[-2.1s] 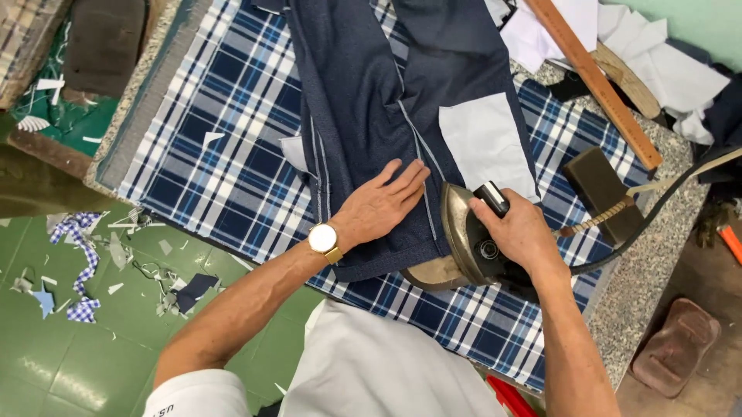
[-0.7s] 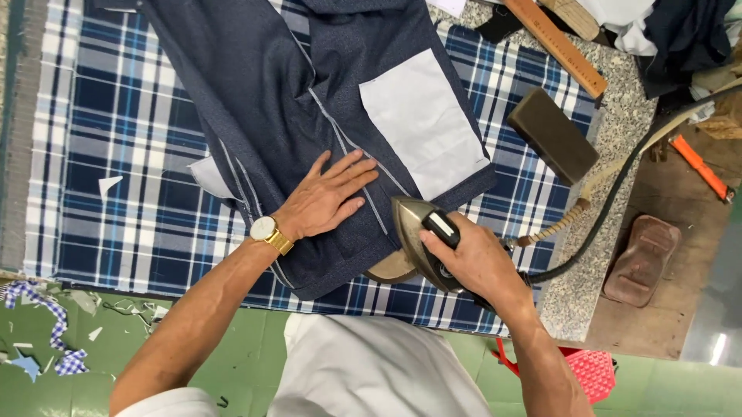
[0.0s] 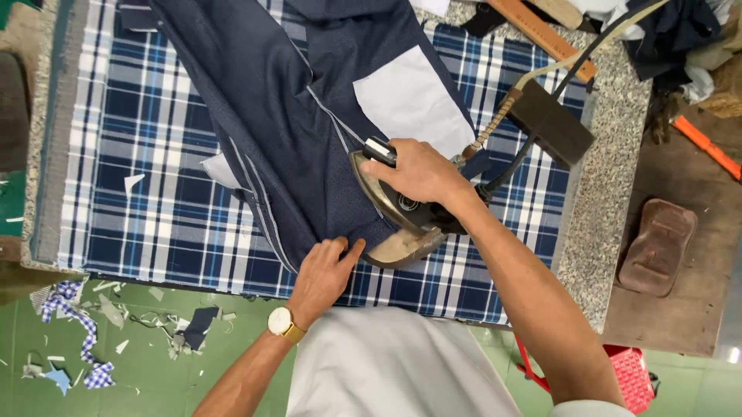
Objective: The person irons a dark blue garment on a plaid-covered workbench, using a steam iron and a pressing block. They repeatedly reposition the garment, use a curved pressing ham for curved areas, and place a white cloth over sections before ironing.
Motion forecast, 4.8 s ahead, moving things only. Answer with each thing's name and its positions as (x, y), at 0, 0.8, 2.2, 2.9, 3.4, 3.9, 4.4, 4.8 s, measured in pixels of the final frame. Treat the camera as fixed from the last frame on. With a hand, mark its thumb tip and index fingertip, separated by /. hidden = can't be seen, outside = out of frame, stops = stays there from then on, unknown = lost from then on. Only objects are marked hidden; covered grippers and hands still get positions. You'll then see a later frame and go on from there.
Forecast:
steam iron: (406, 197) (414, 210) (406, 207) (420, 209) (490, 266) (534, 256) (551, 223) (547, 222)
dark rectangular pressing block: (550, 123) (550, 123) (264, 60) (263, 226) (408, 207) stops
left hand: (350, 259)/(364, 246) (347, 132)/(346, 111) (274, 109)/(246, 52) (289, 257)/(246, 228) (393, 240)/(405, 215) (402, 234)/(405, 216) stops
right hand: (367, 162)/(390, 173) (373, 186)/(387, 187) (357, 233)/(373, 201) (365, 250)/(378, 227) (458, 289)/(464, 271) (515, 231)/(529, 234) (541, 182)/(556, 193) (539, 182)/(558, 190)

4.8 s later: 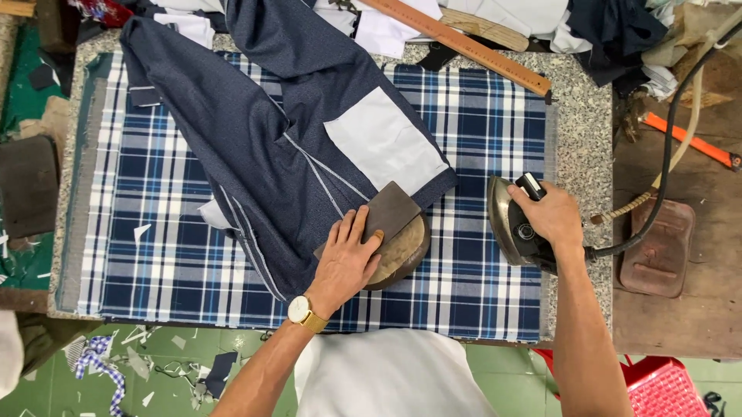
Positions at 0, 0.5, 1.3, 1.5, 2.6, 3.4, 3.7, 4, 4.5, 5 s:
dark rectangular pressing block: (374, 220) (372, 220) (374, 220) (375, 219) (369, 224) (374, 222) (349, 219) (182, 236) (180, 258) (180, 258)
rounded brown pressing ham: (399, 249) (399, 249) (399, 249) (399, 249) (399, 249) (399, 249) (399, 249) (399, 249) (380, 262) hidden
left hand: (378, 254)/(380, 235) (378, 254)/(380, 234) (377, 254)/(379, 234) (377, 254)/(379, 234) (374, 253)/(376, 237) (376, 255)/(378, 233) (348, 254)/(347, 239) (210, 254)/(192, 243) (322, 283)/(330, 251) (334, 299)/(330, 276)
right hand: (505, 190)/(529, 196) (507, 191)/(529, 199) (506, 188)/(529, 196) (506, 189)/(528, 195) (510, 188)/(528, 200) (512, 183)/(542, 185) (530, 201)/(536, 190) (440, 245)/(442, 235) (399, 249)/(406, 237) (412, 229)/(407, 231)

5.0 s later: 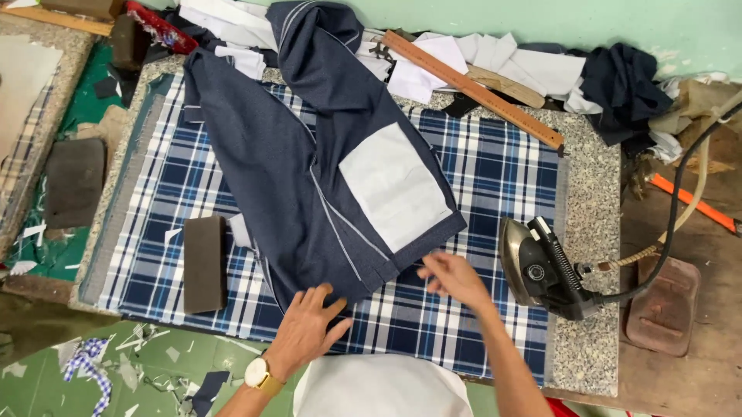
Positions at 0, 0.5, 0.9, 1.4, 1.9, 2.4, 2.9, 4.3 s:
steam iron: (541, 269) (534, 269) (534, 263) (457, 239) (362, 177) (374, 188) (372, 178) (514, 282)
left hand: (349, 318)/(346, 295) (449, 221)/(444, 191) (387, 217)/(358, 186) (372, 225)/(344, 196) (373, 234)/(339, 202) (372, 234)/(337, 201) (374, 239)/(338, 204) (394, 292)/(383, 251)
right hand: (428, 258)/(422, 260) (531, 255)/(559, 235) (521, 240)/(538, 239) (432, 210)/(454, 195) (328, 152)/(348, 140) (337, 165)/(360, 162) (340, 163)/(363, 157) (506, 247)/(517, 259)

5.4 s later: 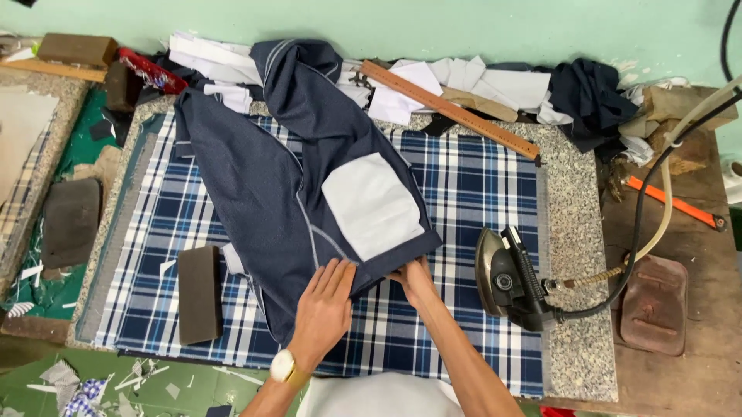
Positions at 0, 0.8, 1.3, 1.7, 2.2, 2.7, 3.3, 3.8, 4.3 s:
steam iron: (509, 278) (500, 274) (506, 276) (466, 252) (400, 216) (365, 179) (465, 298) (501, 315) (515, 290)
left hand: (343, 293)/(352, 265) (392, 214)/(381, 185) (346, 222)/(329, 199) (351, 215)/(343, 187) (360, 178)/(367, 161) (279, 154)/(288, 150) (375, 207)/(374, 203) (381, 210)/(377, 209) (122, 265)/(119, 274)
right hand: (395, 241)/(396, 228) (509, 247)/(528, 228) (498, 244)/(515, 232) (437, 226)/(454, 204) (374, 184)/(392, 176) (329, 147)/(347, 151) (446, 265)/(455, 276) (485, 281)/(497, 284) (501, 251)/(509, 267)

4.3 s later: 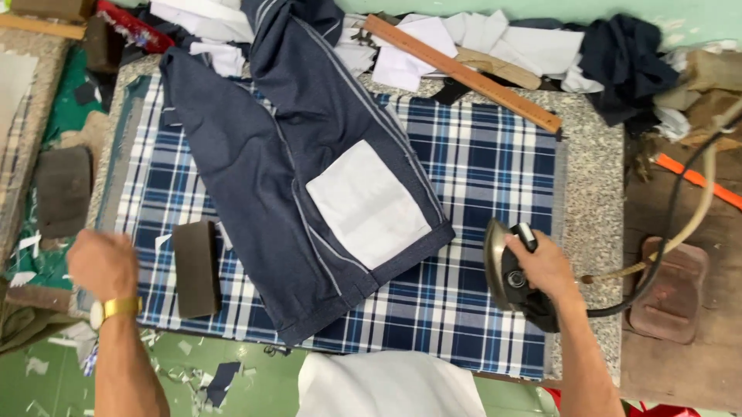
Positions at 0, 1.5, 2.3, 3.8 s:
steam iron: (519, 276) (516, 232) stops
left hand: (112, 241)/(110, 251) (367, 285)/(367, 261) (367, 268)/(372, 242) (306, 214)/(292, 190)
right hand: (508, 235)/(516, 252) (408, 239)/(419, 228) (433, 255)/(434, 240) (384, 187)/(397, 164)

